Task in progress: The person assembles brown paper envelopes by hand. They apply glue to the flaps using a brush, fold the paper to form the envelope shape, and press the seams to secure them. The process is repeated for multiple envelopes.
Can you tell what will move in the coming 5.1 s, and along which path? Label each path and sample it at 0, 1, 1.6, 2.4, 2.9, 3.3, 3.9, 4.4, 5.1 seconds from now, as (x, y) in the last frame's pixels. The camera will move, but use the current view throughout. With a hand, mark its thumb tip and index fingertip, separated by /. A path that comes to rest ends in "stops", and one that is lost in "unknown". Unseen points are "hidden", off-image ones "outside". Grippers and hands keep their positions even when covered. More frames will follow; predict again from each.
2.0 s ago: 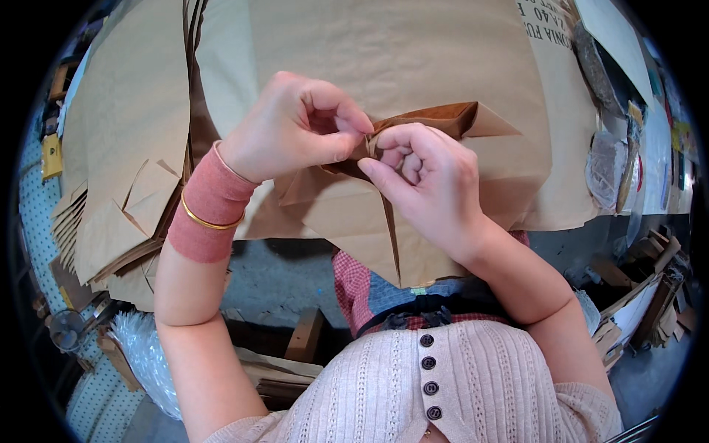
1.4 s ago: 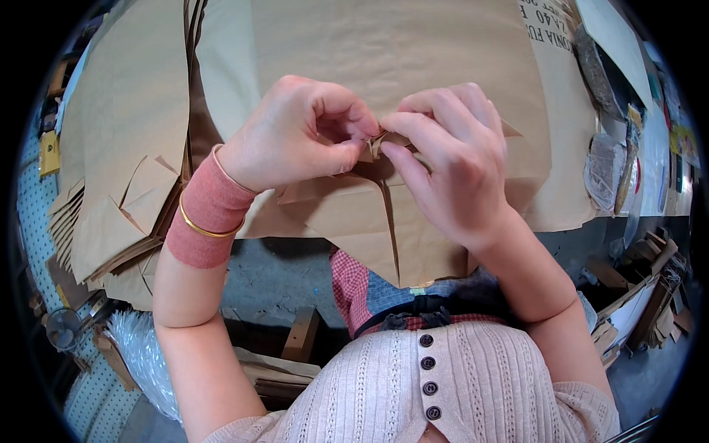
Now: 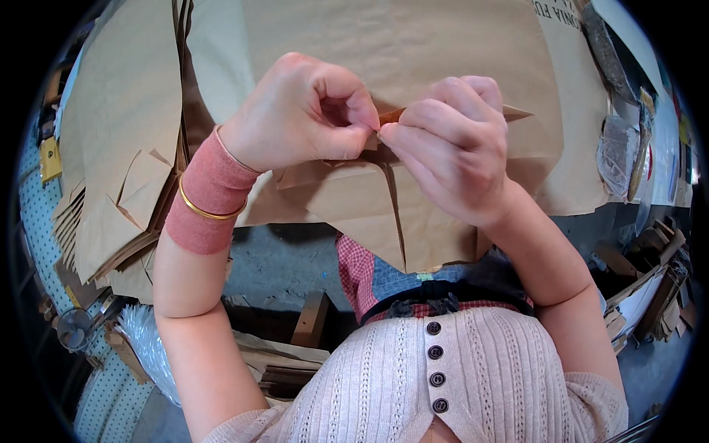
large brown paper envelope: (397, 82) (394, 67) (393, 65) (389, 66) (384, 70) (385, 72) (386, 75) (390, 79) (395, 83)
left hand: (359, 129)/(361, 127) (350, 122)/(365, 115) (350, 123)/(362, 121) (354, 131)/(362, 128) (357, 131)/(364, 129) (353, 131)/(364, 129) (358, 129)/(367, 125) (352, 130)/(346, 131) (357, 133)/(359, 131)
right hand: (400, 141)/(406, 142) (369, 137)/(377, 135) (373, 139)/(381, 139) (393, 131)/(404, 131) (400, 143)/(405, 140) (398, 151)/(394, 139) (399, 152)/(397, 145) (399, 149)/(395, 142) (397, 152)/(396, 148)

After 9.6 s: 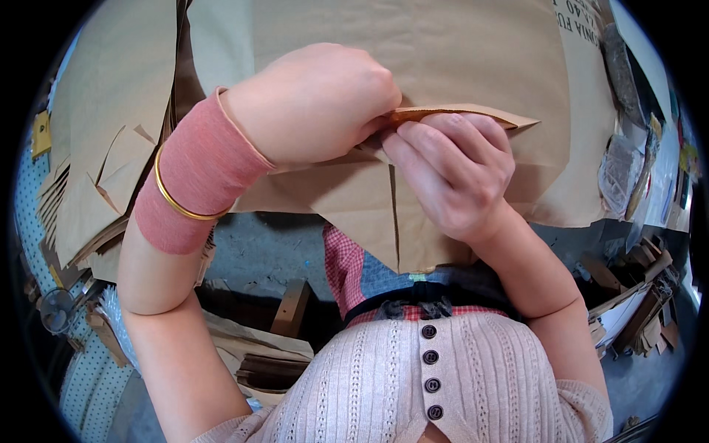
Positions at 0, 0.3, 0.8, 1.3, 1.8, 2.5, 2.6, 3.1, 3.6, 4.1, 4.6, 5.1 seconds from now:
right hand: (402, 149)/(404, 148) (406, 159)/(405, 155) (408, 174)/(402, 154) (409, 167)/(404, 151) (407, 163)/(402, 154) (410, 169)/(403, 156) (410, 167)/(404, 158) (413, 169)/(402, 146) (414, 171)/(415, 167) (416, 177)/(407, 149) stops

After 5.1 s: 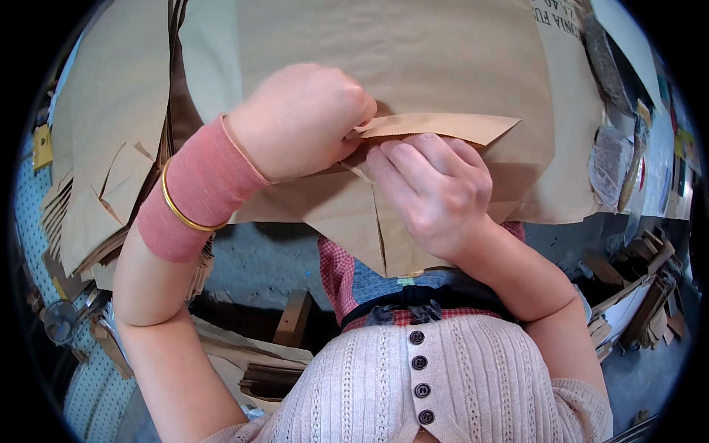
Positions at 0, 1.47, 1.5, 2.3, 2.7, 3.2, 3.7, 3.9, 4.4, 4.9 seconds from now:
left hand: (345, 134)/(343, 127) (337, 129)/(339, 124) (333, 129)/(338, 126) (354, 124)/(351, 120) (351, 135)/(343, 131) (353, 143)/(344, 136) (353, 129)/(343, 125) (357, 124)/(343, 121) (348, 125)/(335, 121) (341, 127)/(330, 124)
right hand: (398, 182)/(386, 157) (398, 178)/(384, 152) (398, 178)/(384, 152) (391, 164)/(389, 152) (393, 172)/(392, 165) (394, 174)/(396, 170) (396, 186)/(385, 163) stops

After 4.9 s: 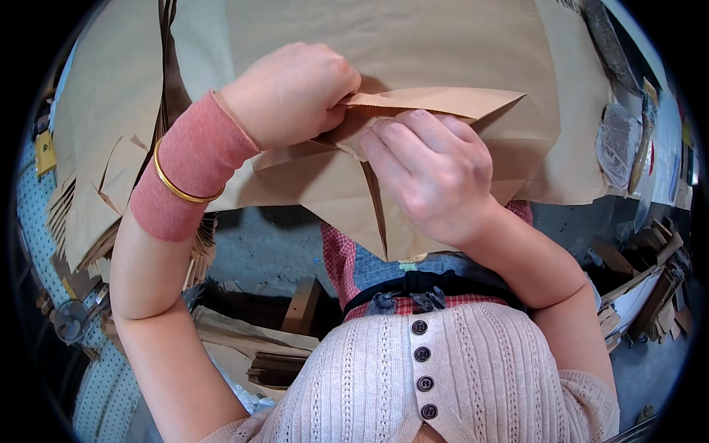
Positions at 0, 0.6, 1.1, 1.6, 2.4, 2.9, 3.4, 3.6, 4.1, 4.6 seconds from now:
left hand: (332, 107)/(321, 104) (341, 107)/(330, 104) (341, 106)/(333, 103) (342, 106)/(332, 102) (338, 107)/(332, 101) (341, 106)/(330, 103) (341, 102)/(330, 96) (332, 104)/(321, 100) (336, 103)/(329, 97) (343, 98)/(340, 97)

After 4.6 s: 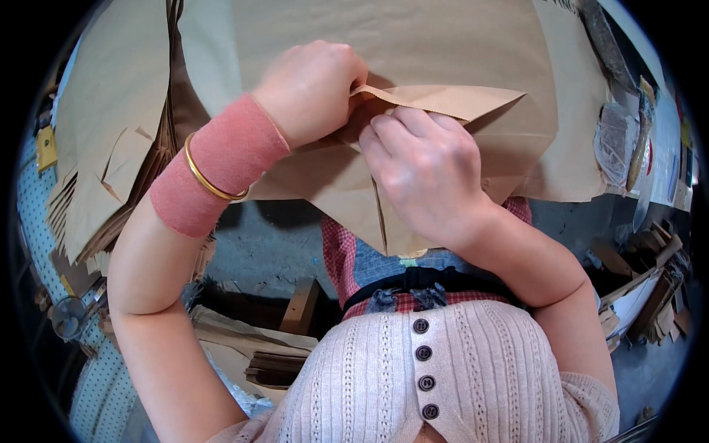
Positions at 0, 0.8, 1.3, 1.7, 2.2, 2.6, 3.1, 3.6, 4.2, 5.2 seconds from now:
left hand: (347, 94)/(343, 94) (344, 95)/(343, 92) (337, 97)/(327, 93) (336, 97)/(325, 96) (337, 97)/(328, 93) (338, 99)/(328, 94) (338, 101)/(327, 93) (342, 98)/(331, 90) stops

